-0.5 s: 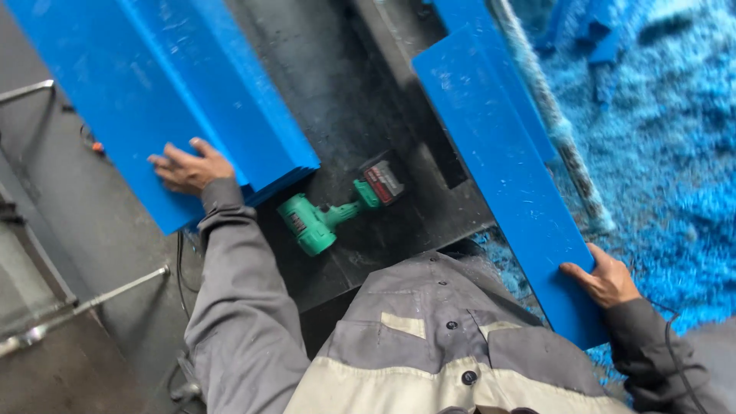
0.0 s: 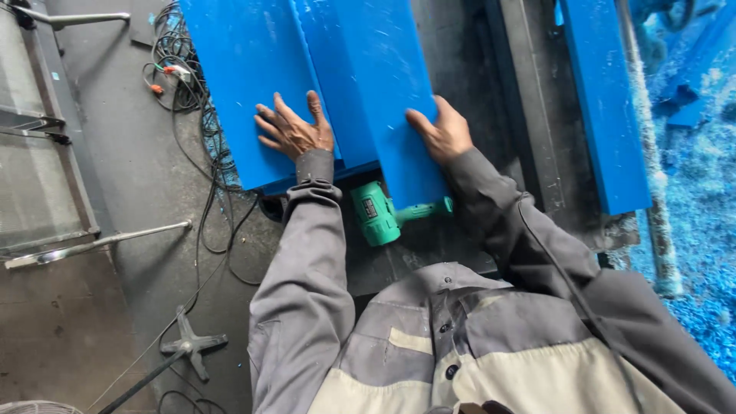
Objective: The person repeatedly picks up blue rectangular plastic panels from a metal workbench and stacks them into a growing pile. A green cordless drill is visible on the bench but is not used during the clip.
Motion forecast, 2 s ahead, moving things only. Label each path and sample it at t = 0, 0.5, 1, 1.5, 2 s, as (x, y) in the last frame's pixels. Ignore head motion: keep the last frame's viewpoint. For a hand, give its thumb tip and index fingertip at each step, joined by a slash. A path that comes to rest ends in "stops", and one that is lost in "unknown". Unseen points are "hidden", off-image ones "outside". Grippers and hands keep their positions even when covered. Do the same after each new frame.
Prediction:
wide blue plastic panel: (385, 69) outside stops
narrow blue plastic strip: (604, 92) (604, 92) (611, 60) (697, 170) outside
left hand: (314, 94)/(277, 94) (352, 91)/(297, 65) (353, 75)/(298, 51) (333, 81)/(270, 63) (316, 80)/(251, 60)
right hand: (405, 112)/(419, 107) (450, 108)/(458, 84) (609, 169)/(656, 161) (674, 214)/(668, 222) (677, 104)/(704, 95)

